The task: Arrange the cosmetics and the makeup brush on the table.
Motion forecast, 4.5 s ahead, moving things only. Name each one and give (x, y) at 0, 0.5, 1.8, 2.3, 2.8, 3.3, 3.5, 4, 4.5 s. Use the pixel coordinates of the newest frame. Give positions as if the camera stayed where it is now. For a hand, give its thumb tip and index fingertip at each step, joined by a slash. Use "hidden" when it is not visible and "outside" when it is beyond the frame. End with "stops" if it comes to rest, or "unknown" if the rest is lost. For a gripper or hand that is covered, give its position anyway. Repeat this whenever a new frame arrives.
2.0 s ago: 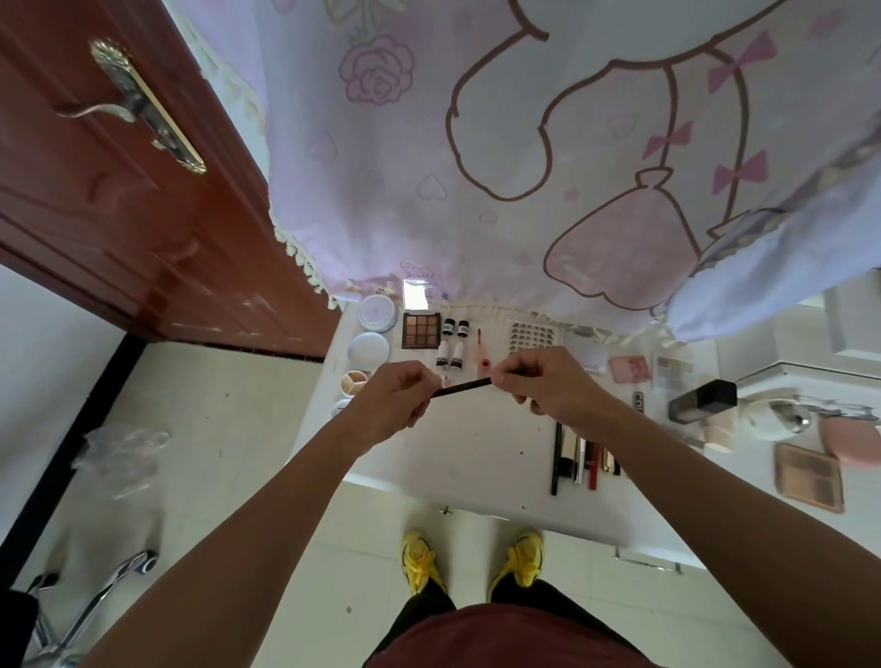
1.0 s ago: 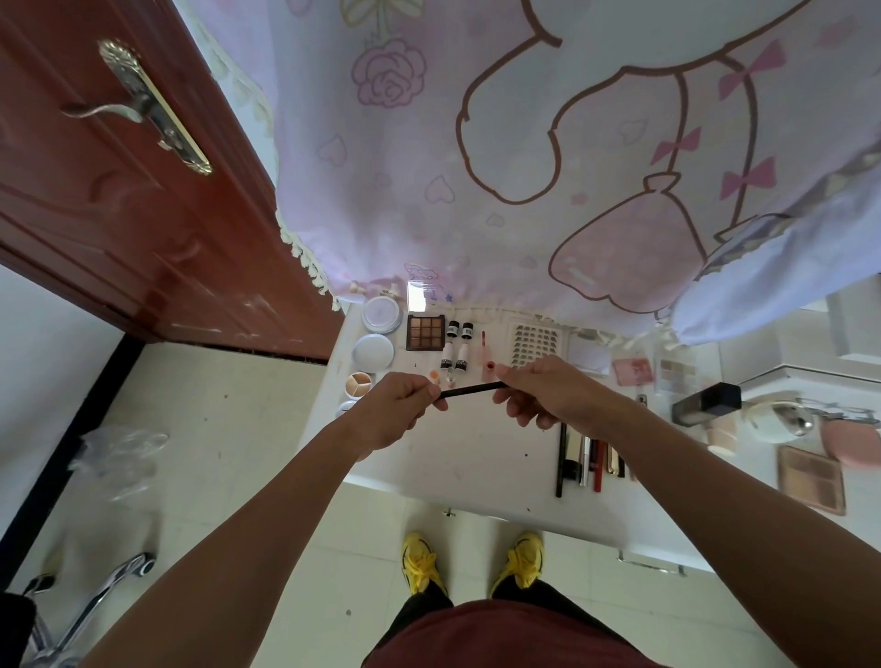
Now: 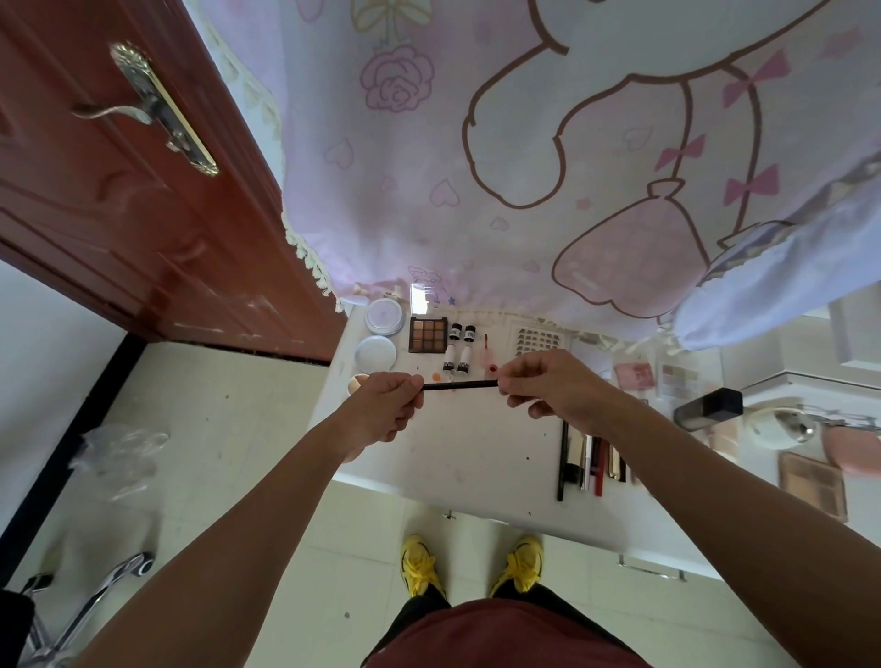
black eyeliner pen: (443, 386) (455, 398) (449, 393) (445, 391) (448, 388) (417, 373) (423, 380) (432, 422) (424, 424)
short black eyeliner cap: (490, 383) (488, 391) (485, 385) (481, 382) (479, 381) (511, 354) (504, 363) (497, 419) (478, 437)
left hand: (421, 375)/(419, 406) (442, 402)/(449, 419) (438, 396)/(444, 416) (435, 392)/(440, 411) (441, 387)/(445, 406) (402, 378)/(411, 398) (409, 396)/(419, 408) (427, 437)/(422, 448) (426, 438)/(413, 434)
right hand: (499, 379)/(498, 385) (492, 388)/(493, 393) (487, 381)/(487, 394) (487, 378)/(490, 394) (482, 372)/(490, 392) (524, 353)/(521, 357) (519, 366)/(509, 363) (508, 429)/(499, 427) (485, 444)/(482, 444)

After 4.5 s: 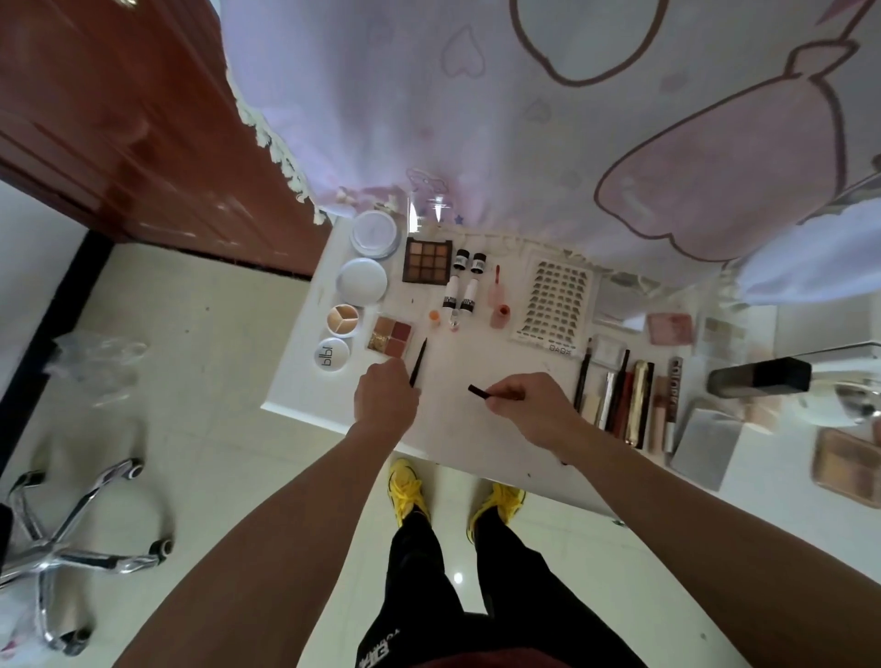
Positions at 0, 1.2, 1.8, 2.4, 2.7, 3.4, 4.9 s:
short black eyeliner cap: (479, 393) (414, 363) stops
long black makeup pencil: (581, 381) (581, 381) (581, 381) (581, 381) (595, 397) (526, 382) (430, 382)
left hand: (417, 386)/(402, 380) (392, 411)/(388, 399) (439, 413)/(437, 398) (493, 446)/(489, 431) (507, 430)/(506, 426) (479, 429)/(494, 430) (416, 395)/(419, 402)
right hand: (486, 401)/(482, 401) (439, 379)/(438, 385) (606, 426)/(596, 434) (579, 387)/(593, 395) (598, 376)/(616, 403) (569, 327)/(578, 333) (508, 414)/(503, 409)

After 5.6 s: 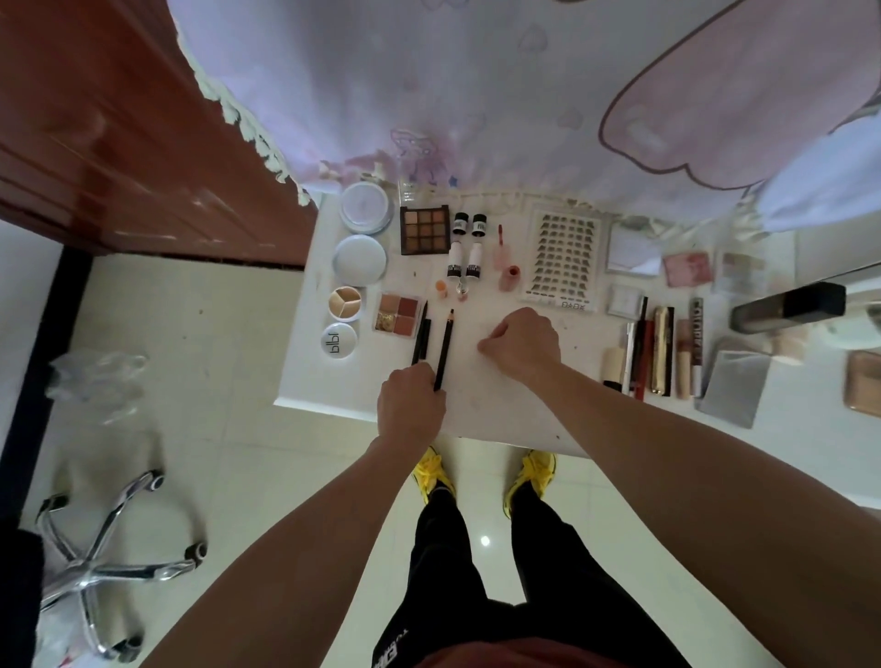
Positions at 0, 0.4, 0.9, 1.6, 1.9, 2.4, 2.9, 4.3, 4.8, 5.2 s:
long black makeup pencil: (440, 366) (445, 368) (456, 359) (461, 365) stops
cream lip gloss tube: (613, 364) (613, 364) (611, 367) (608, 372) (590, 344) (597, 330) (587, 333) (608, 352) (605, 359) (578, 368)
lip gloss applicator with black cap: (611, 386) (611, 386) (610, 389) (607, 393) (569, 359) (571, 335) (558, 334) (545, 346) (549, 346) (540, 349)
left hand: (433, 389)/(429, 389) (443, 389)/(441, 381) (459, 380)/(455, 368) (526, 404)/(519, 389) (552, 387)/(538, 378) (562, 335)/(569, 335) (547, 332)/(561, 334) (535, 341)/(550, 343) (541, 340)/(553, 335) (536, 347)/(535, 331)
right hand: (483, 343)/(491, 342) (469, 345)/(469, 344) (542, 339)/(541, 341) (598, 361)/(621, 367) (603, 333)/(603, 347) (612, 319)/(606, 332) (610, 328)/(603, 331) (619, 373)/(593, 349) (613, 379)/(591, 353) (582, 392)/(569, 369)

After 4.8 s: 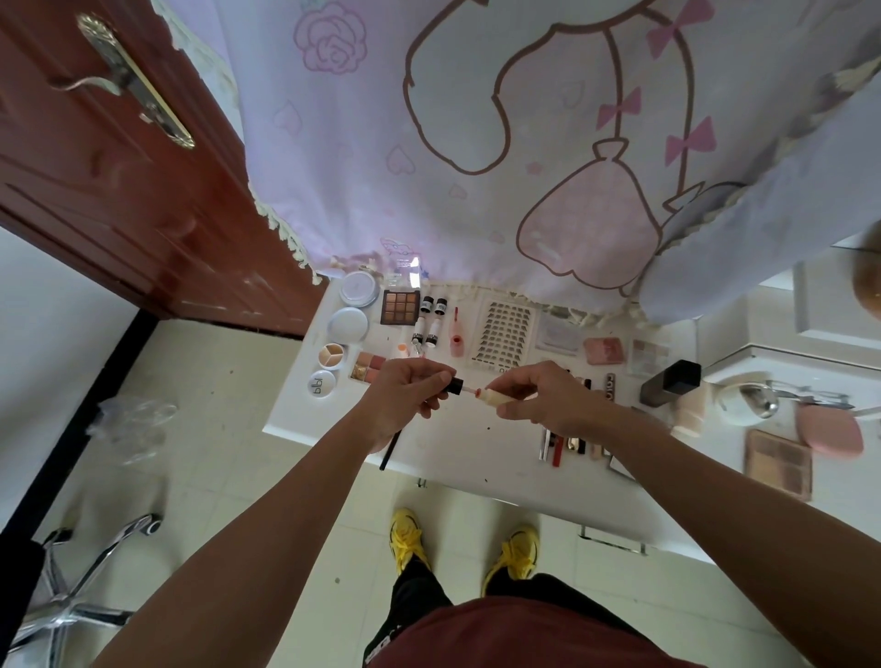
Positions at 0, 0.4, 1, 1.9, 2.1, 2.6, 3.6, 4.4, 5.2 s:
cream lip gloss tube: (496, 398) (479, 405) (469, 406) (451, 370) stops
lip gloss applicator with black cap: (456, 386) (453, 390) (413, 382) (387, 410) (399, 407) (432, 417) (442, 409) stops
left hand: (445, 377)/(456, 376) (445, 385)/(448, 375) (401, 388)/(407, 382) (387, 430)/(389, 412) (399, 421)/(400, 406) (438, 426)/(434, 419) (446, 413)/(433, 409) (449, 411)/(438, 402) (475, 442)/(467, 434)
right hand: (497, 412)/(486, 393) (478, 423)/(472, 405) (468, 424)/(465, 406) (446, 380)/(453, 370) (447, 384)/(455, 371) (464, 418)/(466, 413) (490, 420)/(490, 418) (522, 397)/(523, 397) (542, 405)/(562, 413)

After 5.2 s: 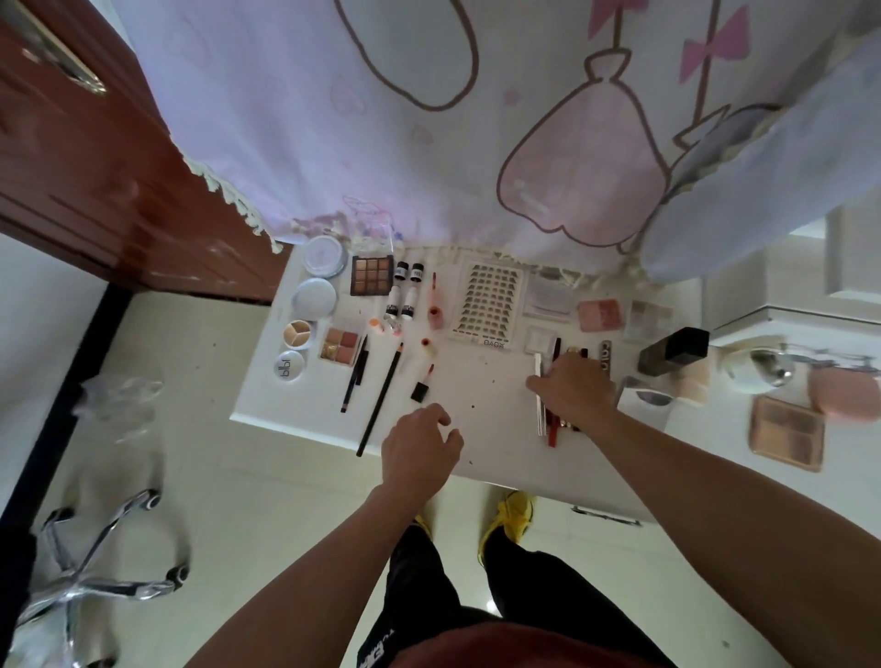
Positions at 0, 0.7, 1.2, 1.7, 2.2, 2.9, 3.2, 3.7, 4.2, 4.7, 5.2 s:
shiny metallic mascara tube: (538, 375) (524, 363) (486, 372) (504, 367) (512, 374) (521, 375) (537, 377) (534, 373) (523, 380) (518, 365) (523, 367)
mascara wand with metallic handle: (540, 417) (480, 376) (419, 379) (445, 370) (478, 384) (499, 381) (489, 377) (478, 370) (461, 378) (442, 369) (443, 372)
left hand: (455, 425)/(447, 416) (483, 375)/(493, 368) (442, 355)/(441, 373) (455, 348)/(458, 364) (471, 359)/(470, 376) (481, 361)/(488, 373) (471, 361)/(477, 370) (460, 367)/(473, 365) (447, 376)/(455, 364) (432, 370)/(440, 363) (433, 371)/(441, 358)
right hand: (530, 379)/(552, 387) (530, 351)/(524, 365) (491, 359)/(492, 395) (496, 375)/(500, 358) (513, 368)/(512, 382) (525, 381)/(526, 384) (531, 387)/(535, 377) (529, 382)/(532, 375) (519, 385)/(509, 372) (511, 369)/(502, 356) (514, 370)/(504, 357)

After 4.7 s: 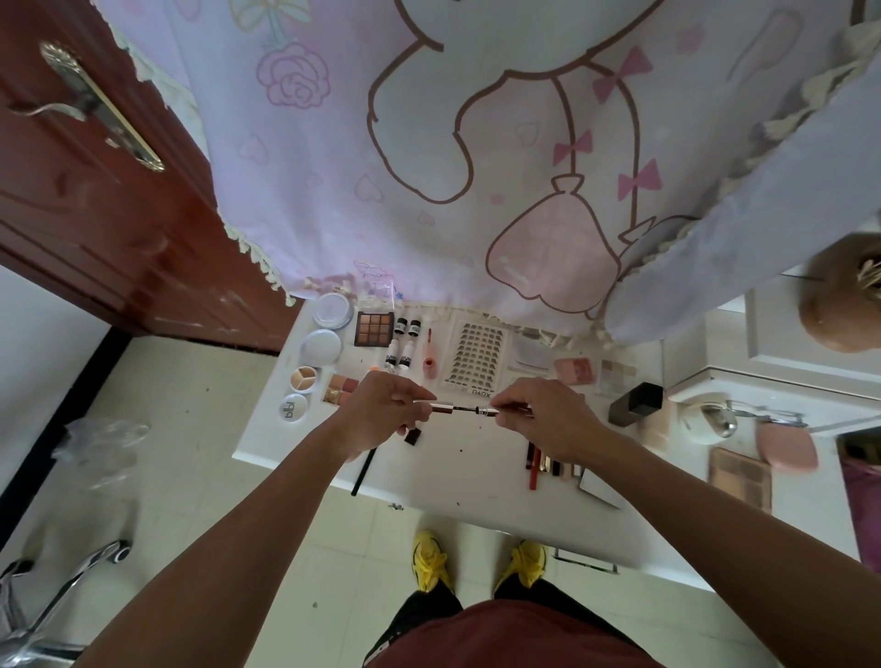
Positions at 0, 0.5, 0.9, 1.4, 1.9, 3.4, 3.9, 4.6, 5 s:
shiny metallic mascara tube: (501, 410) (506, 412) (502, 415) (515, 407) (526, 399) (447, 406) (458, 429) (458, 435) (432, 443)
mascara wand with metallic handle: (439, 406) (440, 407) (442, 408) (445, 406) (428, 402) (390, 459) (397, 453) stops
left hand: (428, 412)/(435, 406) (429, 412)/(436, 402) (433, 412)/(442, 399) (428, 408)/(436, 405) (409, 412)/(417, 409) (399, 477)/(396, 472) (398, 465)/(396, 460) (400, 456)/(395, 453) (398, 453)/(395, 450)
right hand: (495, 414)/(487, 403) (497, 414)/(489, 403) (493, 419)/(484, 408) (505, 408)/(497, 399) (515, 409)/(509, 397) (439, 413)/(441, 406) (446, 437)/(450, 431) (445, 443)/(450, 435) (426, 448)/(426, 441)

